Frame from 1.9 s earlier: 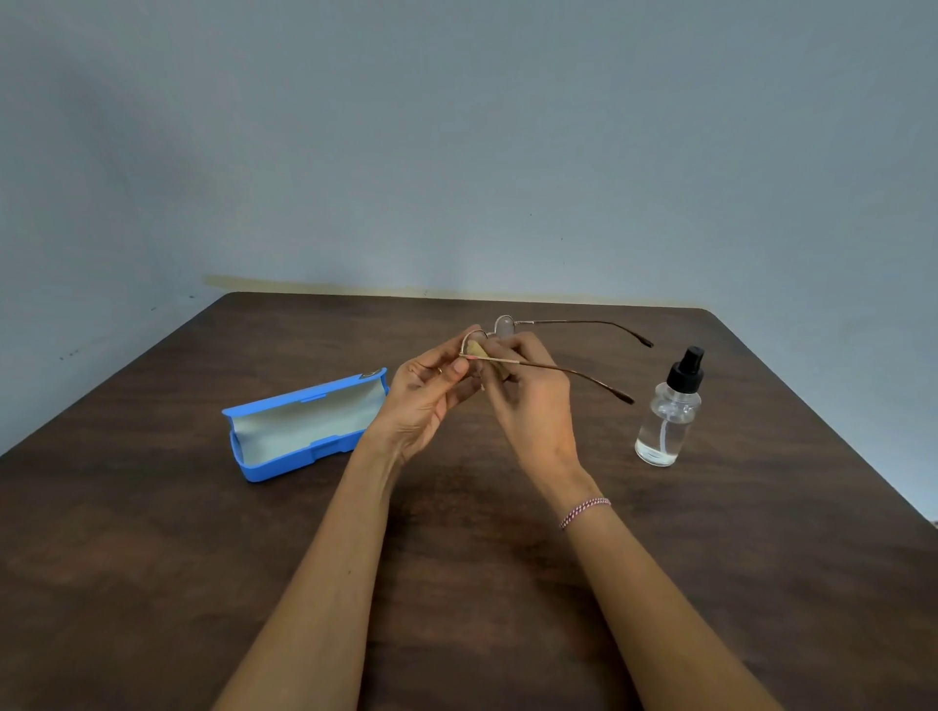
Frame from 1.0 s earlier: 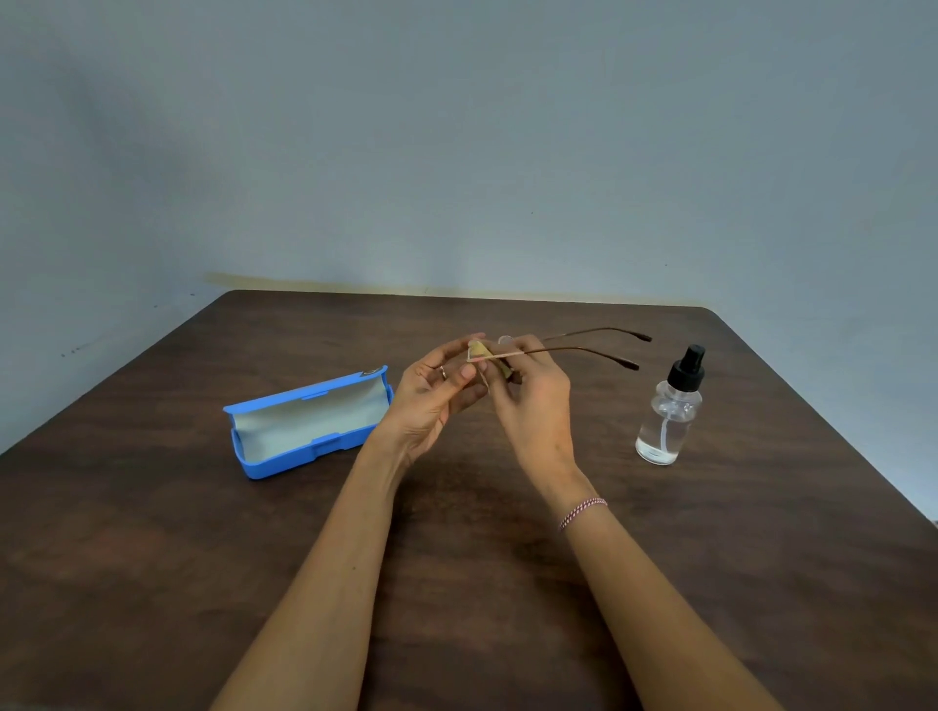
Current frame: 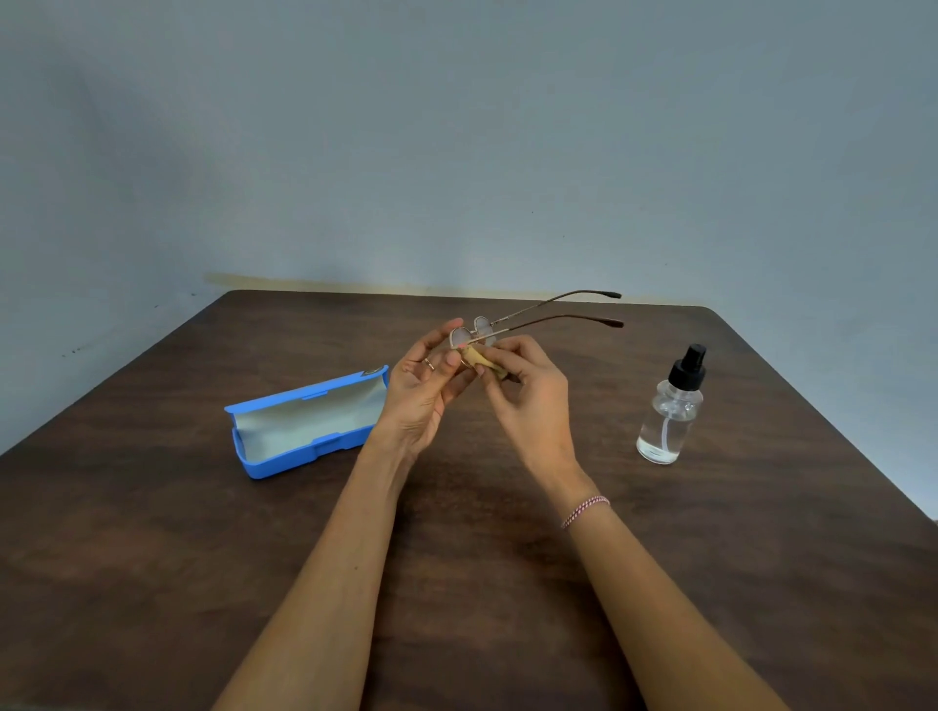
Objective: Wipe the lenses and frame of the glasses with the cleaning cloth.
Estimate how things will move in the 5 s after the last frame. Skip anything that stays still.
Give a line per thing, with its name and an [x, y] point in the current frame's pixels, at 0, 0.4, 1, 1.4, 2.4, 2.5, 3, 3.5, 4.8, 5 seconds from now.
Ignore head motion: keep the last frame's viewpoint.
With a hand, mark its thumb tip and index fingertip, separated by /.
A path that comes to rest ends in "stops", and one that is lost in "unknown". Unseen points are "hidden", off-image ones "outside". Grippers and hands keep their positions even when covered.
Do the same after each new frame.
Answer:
metal-framed glasses: [475, 336] [481, 335] [494, 340] [484, 336] [488, 337] [489, 344] [484, 343] [487, 355] [475, 328] [480, 329]
yellow cleaning cloth: [479, 358] [488, 355] [503, 359] [484, 363] [489, 355] [487, 348] [476, 345] [479, 345] [469, 352] [482, 351]
left hand: [467, 350]/[462, 324] [471, 350]/[470, 322] [475, 359]/[480, 332] [464, 352]/[469, 327] [471, 352]/[481, 324] [479, 357]/[491, 327] [469, 358]/[483, 331] [471, 361]/[487, 336] [453, 342]/[459, 316] [454, 340]/[465, 316]
right hand: [480, 367]/[473, 342] [494, 365]/[483, 340] [498, 361]/[489, 339] [477, 365]/[482, 351] [491, 362]/[482, 337] [494, 361]/[481, 330] [494, 365]/[476, 337] [501, 369]/[480, 327] [471, 367]/[459, 333] [491, 366]/[478, 332]

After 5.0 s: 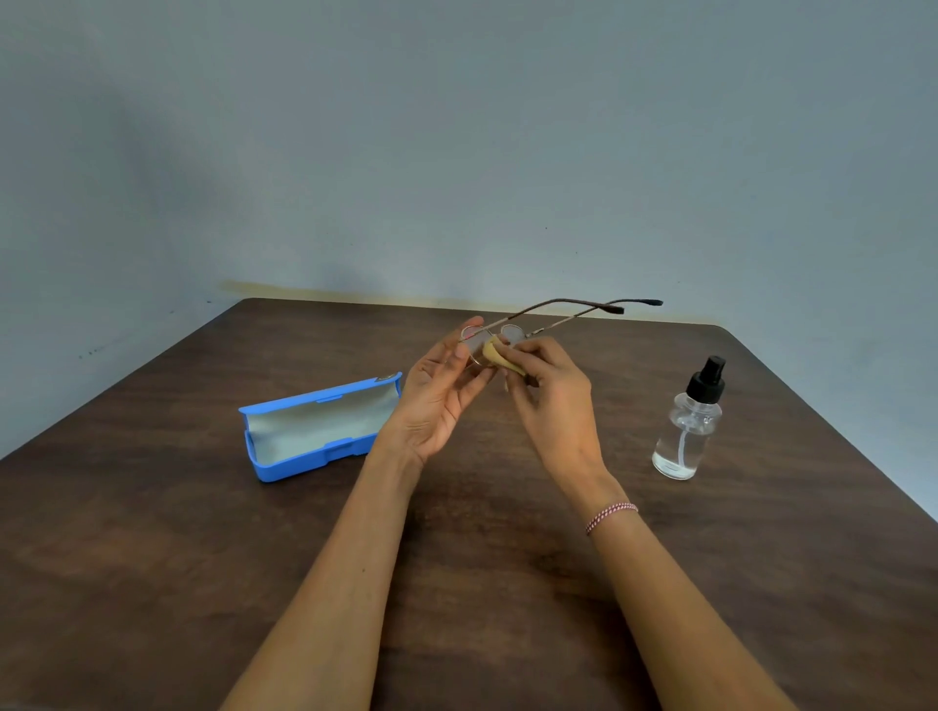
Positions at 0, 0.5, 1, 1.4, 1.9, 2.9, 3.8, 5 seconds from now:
metal-framed glasses: [497, 336] [499, 338] [507, 349] [507, 359] [510, 362] [514, 355] [501, 350] [489, 344]
yellow cleaning cloth: [498, 358] [511, 364] [507, 359] [493, 352] [519, 350] [533, 351] [518, 347] [514, 352]
left hand: [471, 345]/[482, 323] [470, 348]/[481, 323] [491, 356]/[502, 331] [487, 367]/[504, 338] [490, 368]/[507, 343] [490, 359]/[504, 328] [469, 341]/[486, 327] [498, 351]/[514, 348]
right hand: [507, 373]/[495, 338] [517, 363]/[509, 356] [507, 366]/[493, 342] [507, 371]/[488, 332] [531, 365]/[517, 338] [555, 369]/[533, 339] [531, 367]/[521, 333] [524, 365]/[520, 343]

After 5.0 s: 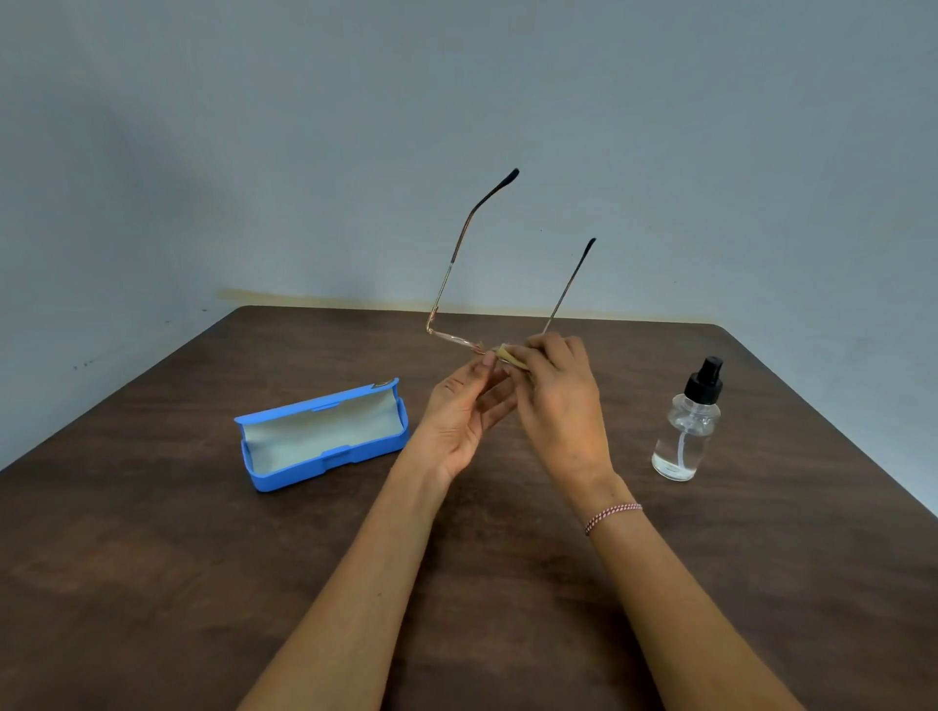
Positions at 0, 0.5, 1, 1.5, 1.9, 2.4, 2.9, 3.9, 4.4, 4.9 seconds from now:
metal-framed glasses: [485, 349] [481, 350] [491, 357] [493, 359] [485, 359] [484, 363] [480, 375] [473, 362] [480, 366] [467, 353]
left hand: [494, 355]/[511, 352] [490, 358]/[502, 356] [501, 367]/[513, 360] [502, 370]/[518, 365] [492, 371]/[508, 355] [494, 376]/[506, 359] [498, 378]/[504, 343] [484, 369]/[496, 345] [490, 370]/[505, 345] [476, 359]/[488, 333]
right hand: [521, 370]/[516, 348] [517, 360]/[514, 343] [533, 354]/[523, 337] [513, 369]/[520, 356] [514, 366]/[507, 341] [519, 370]/[492, 340] [507, 373]/[492, 345] [505, 377]/[502, 359] [528, 370]/[515, 342] [509, 377]/[494, 350]

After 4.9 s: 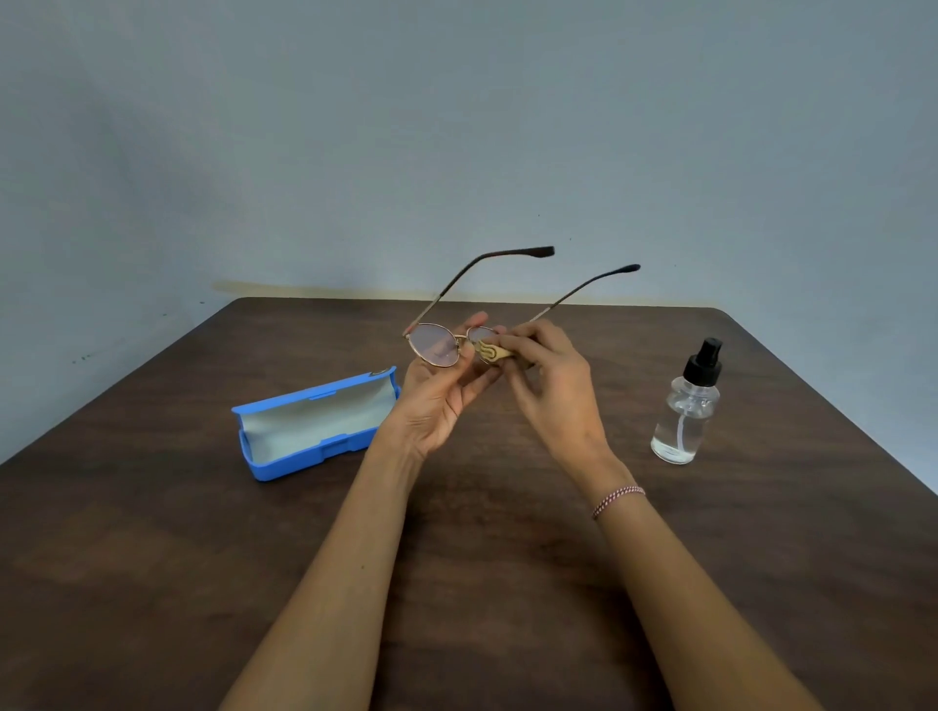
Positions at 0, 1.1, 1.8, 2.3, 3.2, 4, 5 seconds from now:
metal-framed glasses: [463, 339] [468, 342] [472, 344] [470, 344] [481, 357] [467, 345] [488, 339]
yellow cleaning cloth: [492, 350] [490, 342] [497, 344] [495, 352] [501, 334] [501, 345] [534, 326]
left hand: [472, 344]/[484, 317] [479, 348]/[491, 321] [480, 350]/[492, 327] [480, 349]/[488, 326] [492, 358]/[498, 324] [471, 347]/[484, 330] [502, 341]/[527, 347]
right hand: [506, 362]/[489, 334] [500, 351]/[492, 329] [508, 353]/[496, 334] [496, 356]/[486, 334] [513, 354]/[498, 319] [509, 356]/[499, 332] [549, 344]/[532, 327]

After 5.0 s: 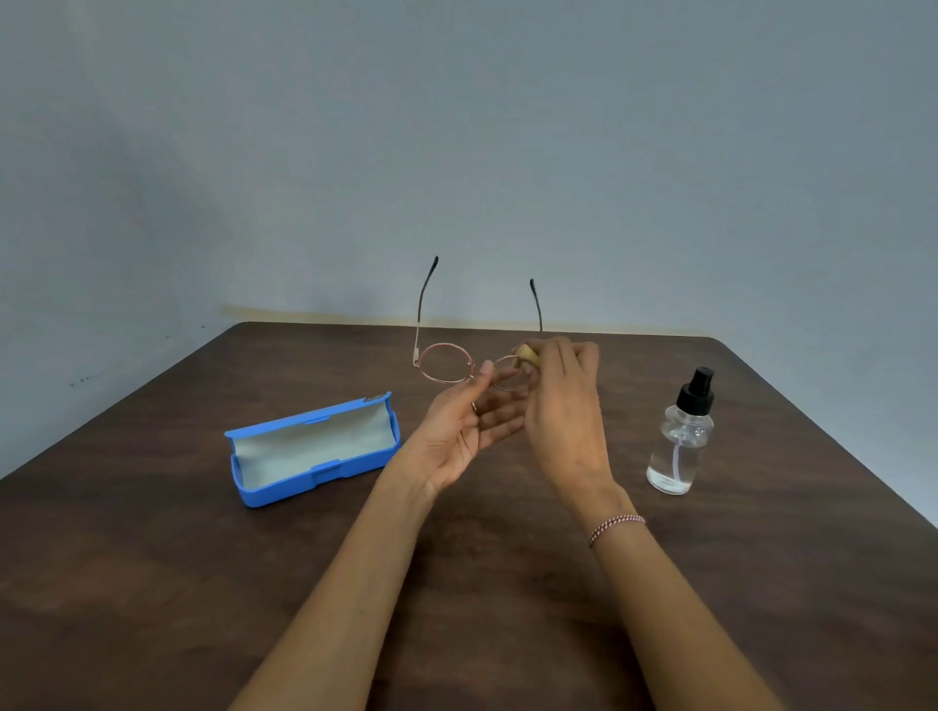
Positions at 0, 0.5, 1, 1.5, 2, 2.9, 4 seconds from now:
metal-framed glasses: [482, 367] [521, 370] [524, 381] [488, 365] [479, 365] [480, 375] [485, 361]
yellow cleaning cloth: [528, 355] [565, 355] [568, 350] [508, 360] [498, 360] [489, 357] [486, 366]
left hand: [496, 369]/[521, 375] [470, 350]/[494, 327] [484, 374]/[506, 337] [495, 371]/[513, 338] [485, 370]/[504, 336] [497, 390]/[512, 350] [477, 366]/[495, 337]
right hand: [542, 373]/[526, 355] [571, 358]/[549, 351] [572, 353]/[552, 343] [507, 370]/[497, 344] [498, 374]/[488, 343] [519, 382]/[484, 353] [484, 378]/[476, 347]

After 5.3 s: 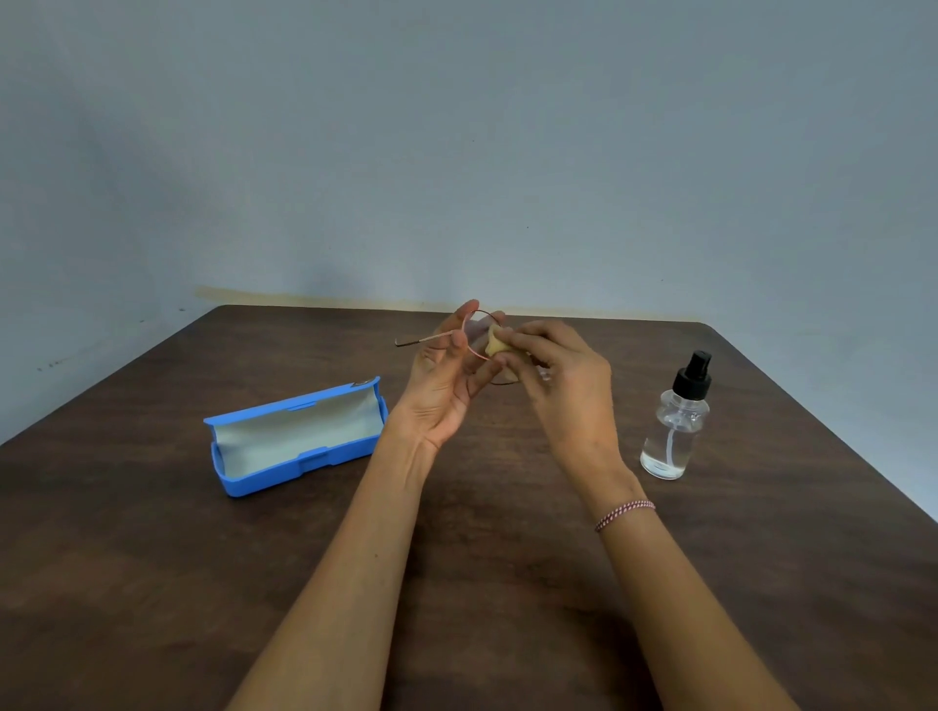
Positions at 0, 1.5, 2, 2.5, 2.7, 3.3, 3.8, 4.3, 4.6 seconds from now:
yellow cleaning cloth: [498, 343] [506, 336] [504, 339] [502, 345] [483, 351] [503, 343] [504, 341] [514, 331] [535, 337]
left hand: [475, 337]/[490, 307] [486, 345]/[502, 316] [487, 347]/[498, 319] [479, 339]/[489, 313] [457, 324]/[462, 297] [446, 320]/[450, 290] [442, 318]/[447, 287] [437, 315]/[443, 285] [446, 306]/[457, 281]
right hand: [504, 354]/[501, 328] [505, 342]/[502, 312] [504, 352]/[497, 318] [500, 354]/[497, 323] [483, 369]/[476, 334] [512, 364]/[500, 333] [516, 362]/[503, 332] [524, 352]/[518, 324] [543, 357]/[536, 322]

